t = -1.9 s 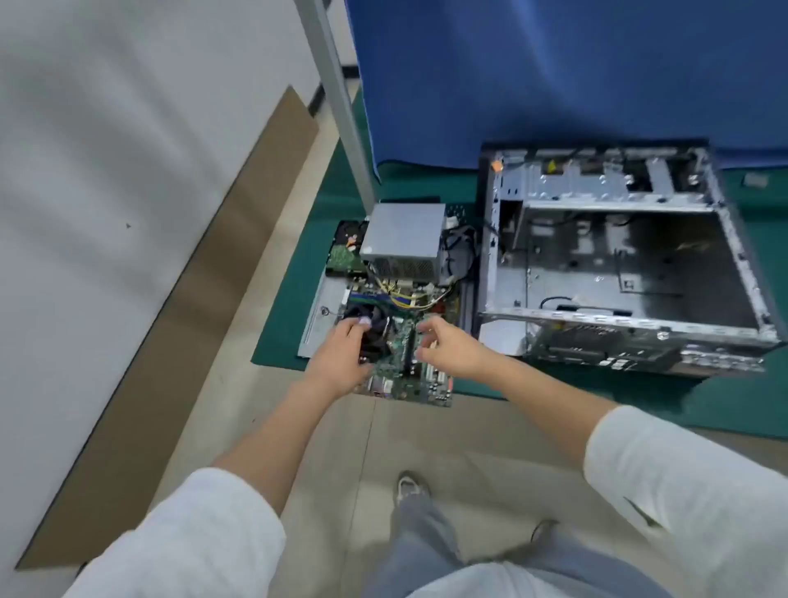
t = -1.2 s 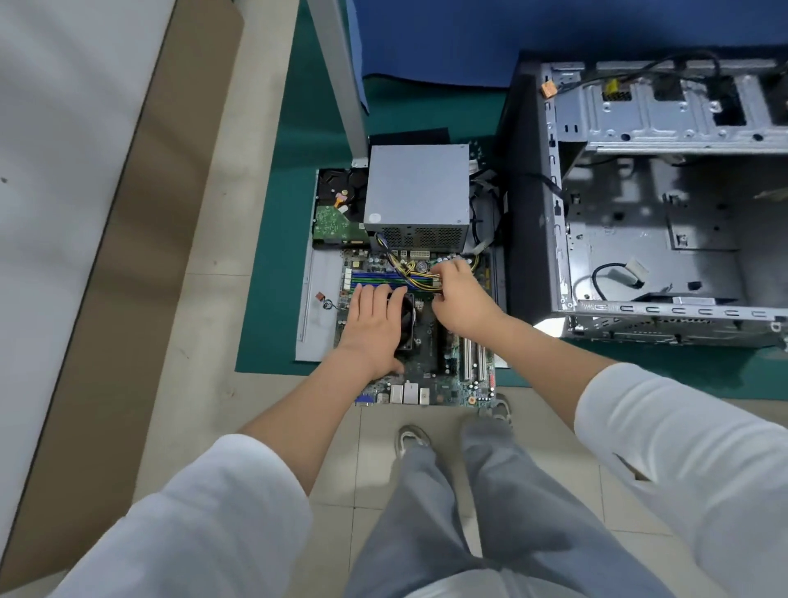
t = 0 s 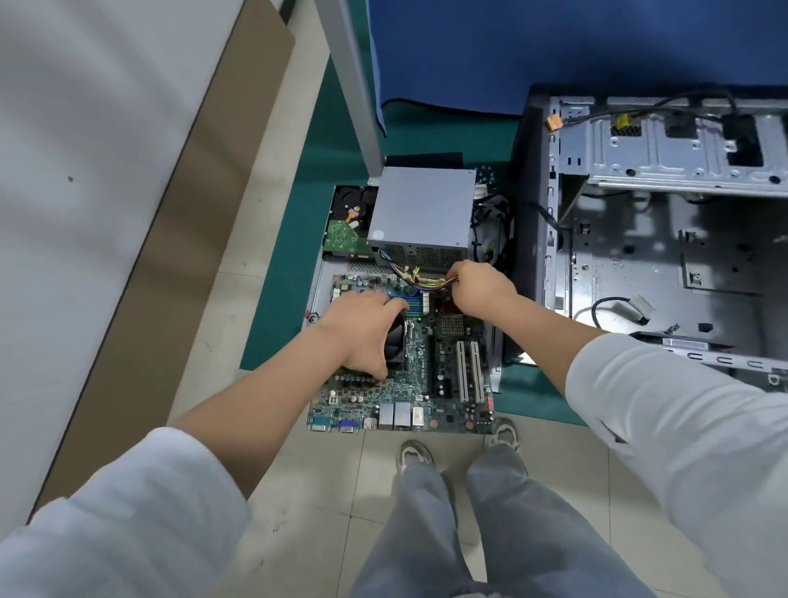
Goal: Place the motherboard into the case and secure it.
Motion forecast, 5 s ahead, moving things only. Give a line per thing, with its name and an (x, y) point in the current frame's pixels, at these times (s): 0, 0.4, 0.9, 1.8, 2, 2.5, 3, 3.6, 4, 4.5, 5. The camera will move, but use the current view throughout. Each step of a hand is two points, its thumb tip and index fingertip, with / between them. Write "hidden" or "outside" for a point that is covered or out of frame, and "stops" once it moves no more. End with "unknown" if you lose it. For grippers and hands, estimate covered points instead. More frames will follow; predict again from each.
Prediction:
green motherboard with CPU fan: (404, 354) (409, 369) (410, 370) (442, 335) (549, 328) outside outside outside (744, 300) (712, 280) (690, 271)
yellow and black power cable bundle: (419, 277) (419, 282) (421, 285) hidden hidden (480, 270) stops
left hand: (387, 372)/(404, 300) (388, 378)/(407, 297) (389, 374)/(410, 301) (410, 340)/(460, 232) (532, 330)/(579, 214) outside (745, 334)/(706, 263) (728, 321)/(680, 242) (692, 294)/(656, 215) (657, 290)/(621, 232) (618, 313)/(572, 294)
right hand: (462, 283)/(450, 277) (445, 290)/(453, 274) (445, 297)/(451, 274) (504, 223)/(496, 219) (591, 212)/(581, 212) (762, 238)/(736, 236) (754, 237)/(688, 249) (730, 320)/(694, 269) (686, 290)/(679, 236) (668, 304)/(671, 249) (677, 298)/(699, 254)

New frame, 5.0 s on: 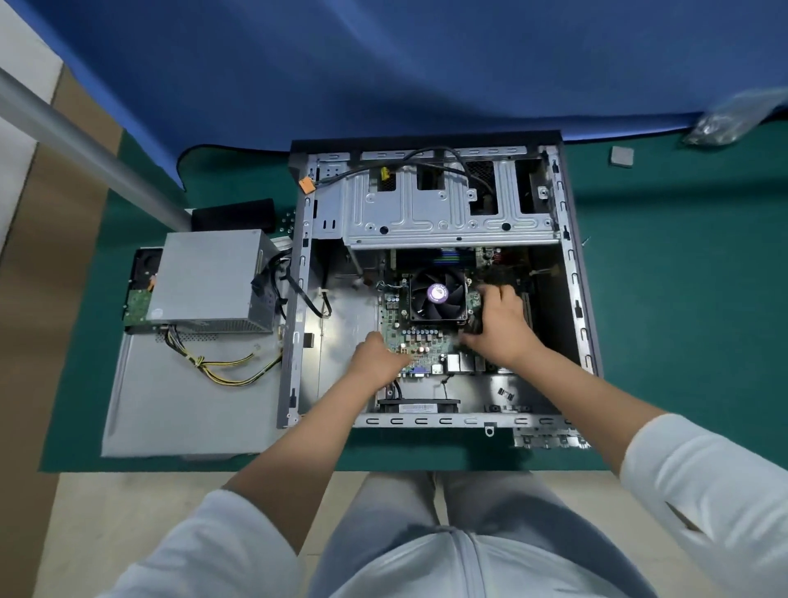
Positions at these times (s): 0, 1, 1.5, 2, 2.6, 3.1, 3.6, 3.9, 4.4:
black case fan cable with white tag: hidden (396, 382) (401, 373) (403, 365) (425, 357) stops
left hand: (409, 357)/(379, 338) (398, 372)/(399, 374) (419, 357)/(416, 372) (413, 349)/(411, 351) (446, 367)/(446, 357) (424, 352)/(416, 344) (420, 355)/(412, 364) stops
right hand: (458, 336)/(478, 289) (492, 363)/(478, 346) (481, 327)/(477, 330) (473, 377)/(469, 376) (450, 362)/(434, 361) (487, 346)/(473, 325) (483, 368)/(479, 352) (446, 328)/(470, 277) (444, 344)/(439, 278)

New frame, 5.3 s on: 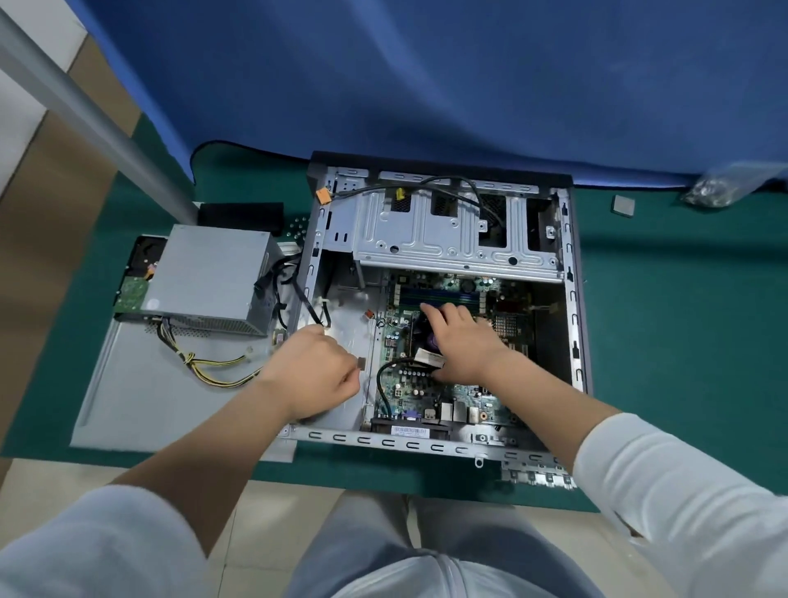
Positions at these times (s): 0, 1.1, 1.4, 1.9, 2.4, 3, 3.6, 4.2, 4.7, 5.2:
left hand: (354, 362)/(329, 380) (347, 360)/(326, 379) (346, 360)/(325, 377) (344, 363)/(323, 380) (349, 358)/(328, 376) (350, 357)/(331, 376) (351, 352)/(337, 370) (318, 327)/(286, 307) (308, 331)/(289, 312) (299, 337)/(288, 312)
right hand: (430, 372)/(421, 298) (428, 384)/(413, 309) (432, 392)/(415, 317) (434, 392)/(416, 317) (428, 394)/(415, 319) (426, 380)/(415, 306) (425, 394)/(411, 320) (429, 386)/(417, 314) (423, 393)/(419, 325) (416, 387)/(413, 318)

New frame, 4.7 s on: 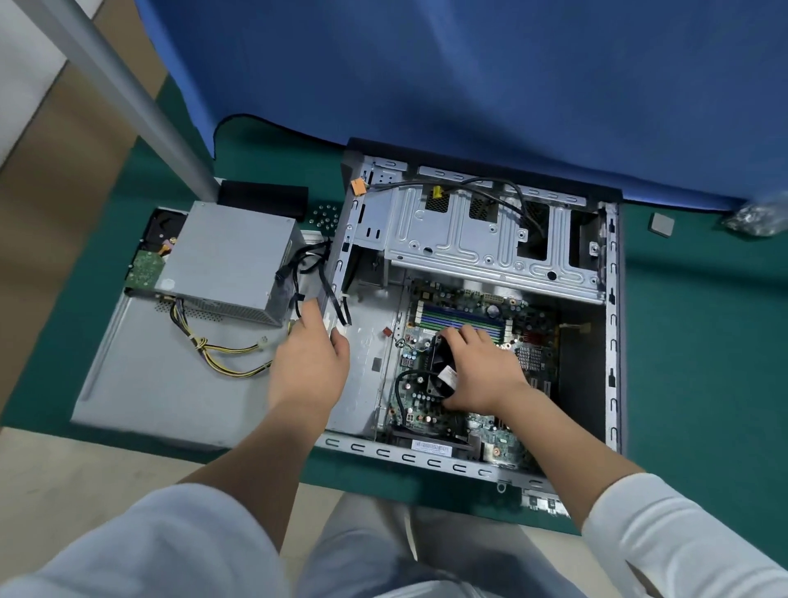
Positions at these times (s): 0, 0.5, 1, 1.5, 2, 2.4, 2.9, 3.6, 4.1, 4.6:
right hand: (440, 402)/(441, 331) (434, 395)/(436, 323) (441, 396)/(441, 324) (437, 401)/(439, 328) (441, 403)/(441, 332) (441, 399)/(442, 327) (443, 402)/(443, 331) (440, 406)/(442, 333) (440, 390)/(442, 314) (441, 401)/(442, 327)

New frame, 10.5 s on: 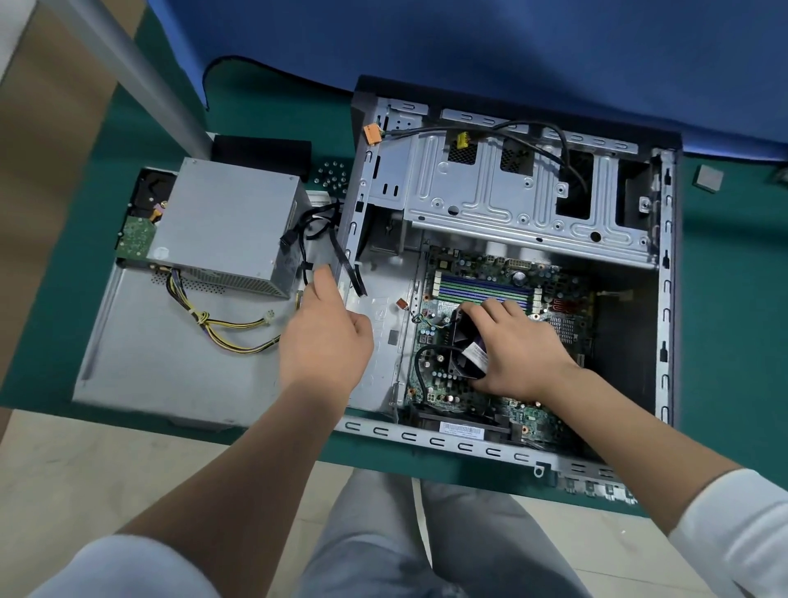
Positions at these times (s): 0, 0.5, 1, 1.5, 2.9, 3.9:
right hand: (466, 386)/(462, 303) (464, 384)/(459, 301) (465, 379)/(461, 294) (469, 388)/(464, 302) (461, 379)/(460, 299) (444, 368)/(461, 302)

